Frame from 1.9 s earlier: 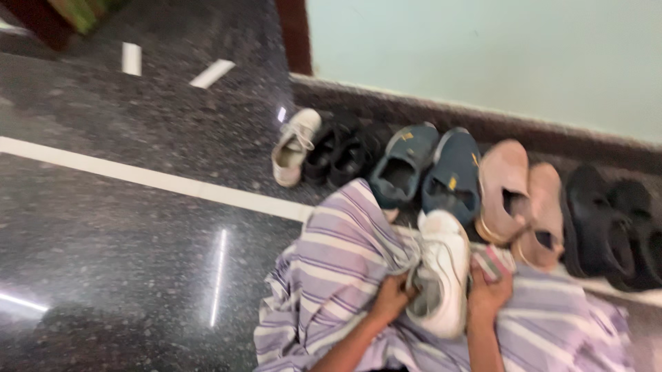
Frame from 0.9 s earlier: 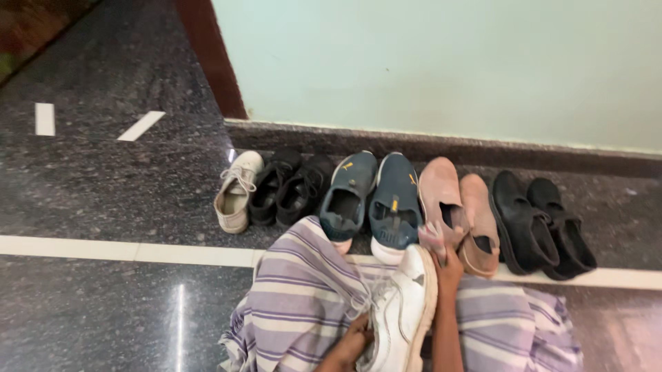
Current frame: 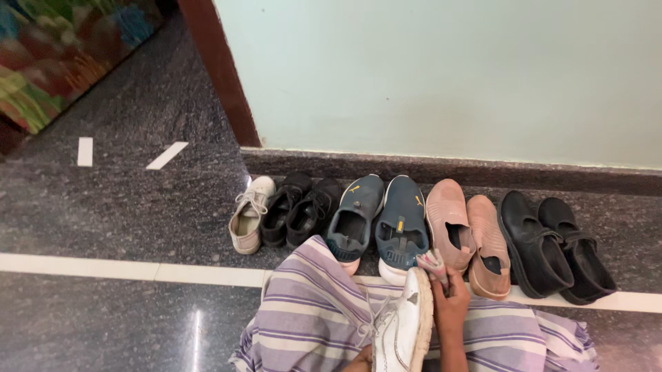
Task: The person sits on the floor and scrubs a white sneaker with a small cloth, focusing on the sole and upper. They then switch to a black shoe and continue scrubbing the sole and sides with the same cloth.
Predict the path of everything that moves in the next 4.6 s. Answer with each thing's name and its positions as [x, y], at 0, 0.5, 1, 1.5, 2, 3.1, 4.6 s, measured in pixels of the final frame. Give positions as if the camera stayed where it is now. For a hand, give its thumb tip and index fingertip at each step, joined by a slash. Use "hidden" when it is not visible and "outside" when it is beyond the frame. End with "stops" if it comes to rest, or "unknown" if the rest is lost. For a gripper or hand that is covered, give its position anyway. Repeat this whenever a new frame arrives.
white lace-up sneaker: [403, 325] [395, 330] [398, 341] [404, 340] [402, 352] [391, 277] [390, 266]
small pink checked cloth: [432, 266] [400, 271] [398, 283] [401, 278] [400, 278] [446, 283] [408, 283]
left hand: [383, 371]/[403, 347] [383, 350]/[396, 334] [370, 336]/[375, 326] [327, 343]/[321, 340] [340, 367]/[325, 364] [375, 284]/[364, 268] [376, 293]/[359, 288]
right hand: [432, 278]/[439, 266] [411, 276]/[404, 268] [404, 285]/[402, 275] [409, 283]/[402, 275] [408, 283]/[403, 276] [450, 281]/[458, 274] [404, 290]/[409, 272]

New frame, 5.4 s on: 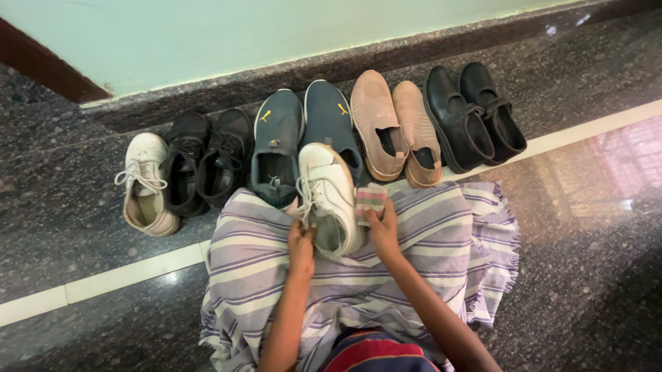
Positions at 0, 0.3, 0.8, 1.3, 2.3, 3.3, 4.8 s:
white lace-up sneaker: [329, 199] [342, 209] [336, 254] [345, 245] [359, 219] [367, 222] [370, 218]
small pink checked cloth: [370, 204] [380, 179] [327, 194] [351, 190] [399, 167] stops
left hand: [317, 227]/[310, 214] [331, 228]/[341, 213] [333, 253]/[354, 246] [336, 252]/[344, 237] [336, 224]/[342, 225] [333, 232]/[333, 233] [365, 250]/[339, 231]
right hand: [368, 208]/[371, 196] [378, 187]/[381, 176] [339, 203]/[328, 189] [350, 198]/[345, 191] [394, 171]/[394, 159] [390, 174]/[391, 162] [385, 175]/[389, 169]

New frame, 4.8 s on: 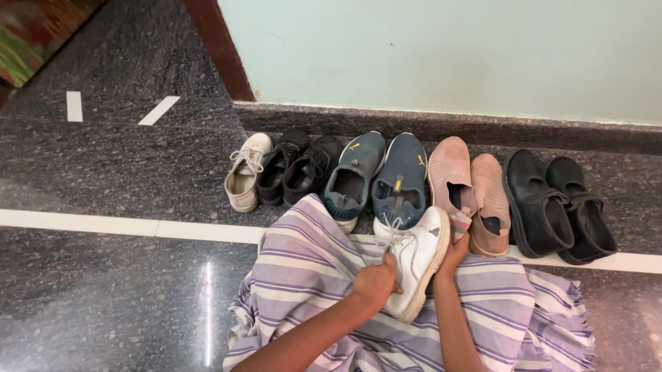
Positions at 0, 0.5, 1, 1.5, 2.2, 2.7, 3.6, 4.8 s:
white lace-up sneaker: [417, 262] [404, 261] [403, 264] [405, 249] [413, 245] [407, 236] stops
small pink checked cloth: [459, 224] [449, 220] [463, 229] [375, 228] [384, 228] [405, 223] [445, 215] [434, 203]
left hand: [401, 291]/[382, 262] [386, 292]/[384, 275] [383, 266]/[376, 277] [373, 257]/[371, 255] [241, 209]/[238, 198] [387, 268]/[373, 250] [381, 225]/[390, 230] [381, 244]/[395, 241]
right hand: [445, 230]/[451, 224] [439, 233]/[446, 221] [431, 233]/[440, 221] [386, 246]/[383, 225] [395, 249]/[391, 225] [404, 235]/[413, 218] [447, 218]/[450, 201] [429, 214]/[438, 205]

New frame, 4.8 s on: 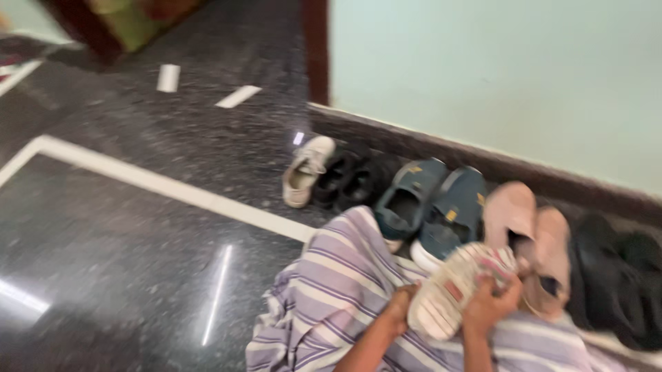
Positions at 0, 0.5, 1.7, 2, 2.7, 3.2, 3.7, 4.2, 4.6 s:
white lace-up sneaker: [452, 291] [443, 297] [456, 315] [455, 310] [440, 297] [453, 317] [457, 318] [455, 317] [453, 314]
small pink checked cloth: [496, 267] [501, 279] [462, 303] [480, 271] [432, 334] [448, 330] [489, 318] [467, 339] [474, 283]
left hand: [421, 288]/[437, 290] [411, 301]/[431, 307] [421, 302]/[438, 307] [422, 296]/[441, 301] [409, 297]/[428, 299] [417, 311]/[436, 317] [422, 309]/[439, 314] [420, 307]/[439, 314] [420, 305]/[434, 310]
right hand: [488, 277]/[501, 271] [497, 286]/[522, 280] [480, 313]/[475, 296] [480, 288]/[475, 271] [428, 355]/[424, 336] [446, 356]/[443, 336] [482, 336]/[491, 319] [485, 371]/[466, 337] [477, 300]/[471, 275]

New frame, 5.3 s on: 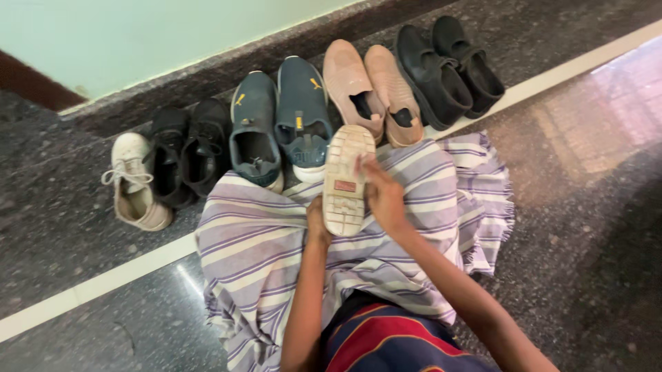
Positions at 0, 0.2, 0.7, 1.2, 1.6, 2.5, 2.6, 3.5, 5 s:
white lace-up sneaker: [346, 181] [340, 182] [333, 178] [344, 172] [344, 180] [339, 175] [338, 186] [347, 185] [98, 202]
small pink checked cloth: [361, 167] [372, 184] [378, 205] [395, 181] [405, 195] [352, 126] [332, 146] [400, 140] [473, 181]
left hand: [323, 199]/[335, 191] [317, 194]/[325, 191] [353, 229]/[355, 216] [343, 204]/[321, 183] [336, 178]/[339, 166] [323, 207]/[299, 185] [323, 209]/[299, 188] [327, 216]/[323, 217] [152, 215]/[144, 206]
right hand: [373, 188]/[361, 167] [383, 197]/[375, 179] [384, 217]/[381, 198] [398, 194]/[401, 178] [410, 205]/[411, 190] [364, 133]/[357, 124] [345, 145]/[329, 138] [416, 138]/[408, 128] [477, 184]/[477, 174]

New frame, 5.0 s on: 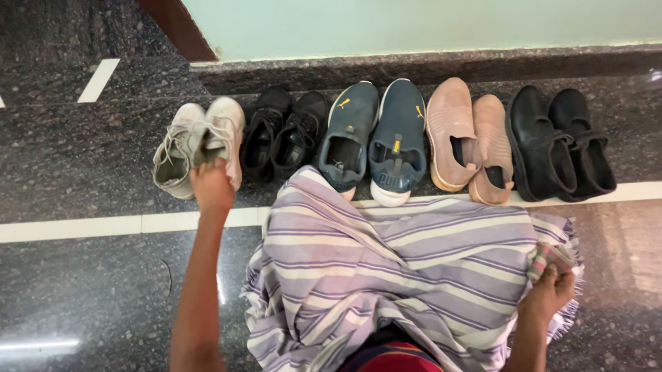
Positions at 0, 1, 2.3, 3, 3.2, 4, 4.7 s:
white lace-up sneaker: [222, 139] [423, 238] [418, 238] [390, 237] [389, 234] [388, 225] [382, 240]
small pink checked cloth: [547, 262] [439, 180] hidden [420, 256] [398, 307] [416, 276] [390, 174]
left hand: [228, 178]/[225, 168] [417, 300]/[423, 287] [396, 342]/[383, 305] [376, 266]/[371, 248] [376, 259]/[373, 243] [381, 252]/[383, 236] [382, 255]/[396, 257]
right hand: [551, 267]/[555, 258] [446, 199]/[436, 176] [384, 330]/[380, 319] [435, 283]/[419, 254] [412, 322]/[399, 300] [426, 273]/[422, 258] [400, 187]/[392, 173]

